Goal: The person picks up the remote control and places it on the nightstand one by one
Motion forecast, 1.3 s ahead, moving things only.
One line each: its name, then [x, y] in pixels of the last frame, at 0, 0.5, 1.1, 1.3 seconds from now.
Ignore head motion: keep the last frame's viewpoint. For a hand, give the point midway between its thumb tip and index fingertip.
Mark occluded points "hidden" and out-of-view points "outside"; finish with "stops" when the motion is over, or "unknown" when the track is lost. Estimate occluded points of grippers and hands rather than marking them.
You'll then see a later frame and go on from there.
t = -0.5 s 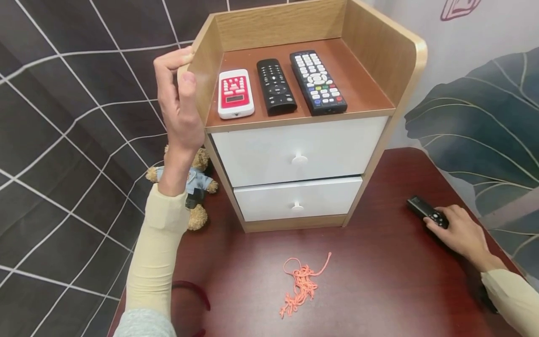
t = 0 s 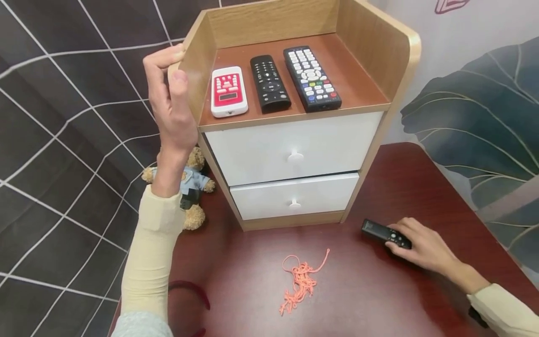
small slim black remote control: [387, 235] [337, 258] [287, 260] [271, 246]
right hand: [395, 239] [340, 263] [293, 263] [277, 248]

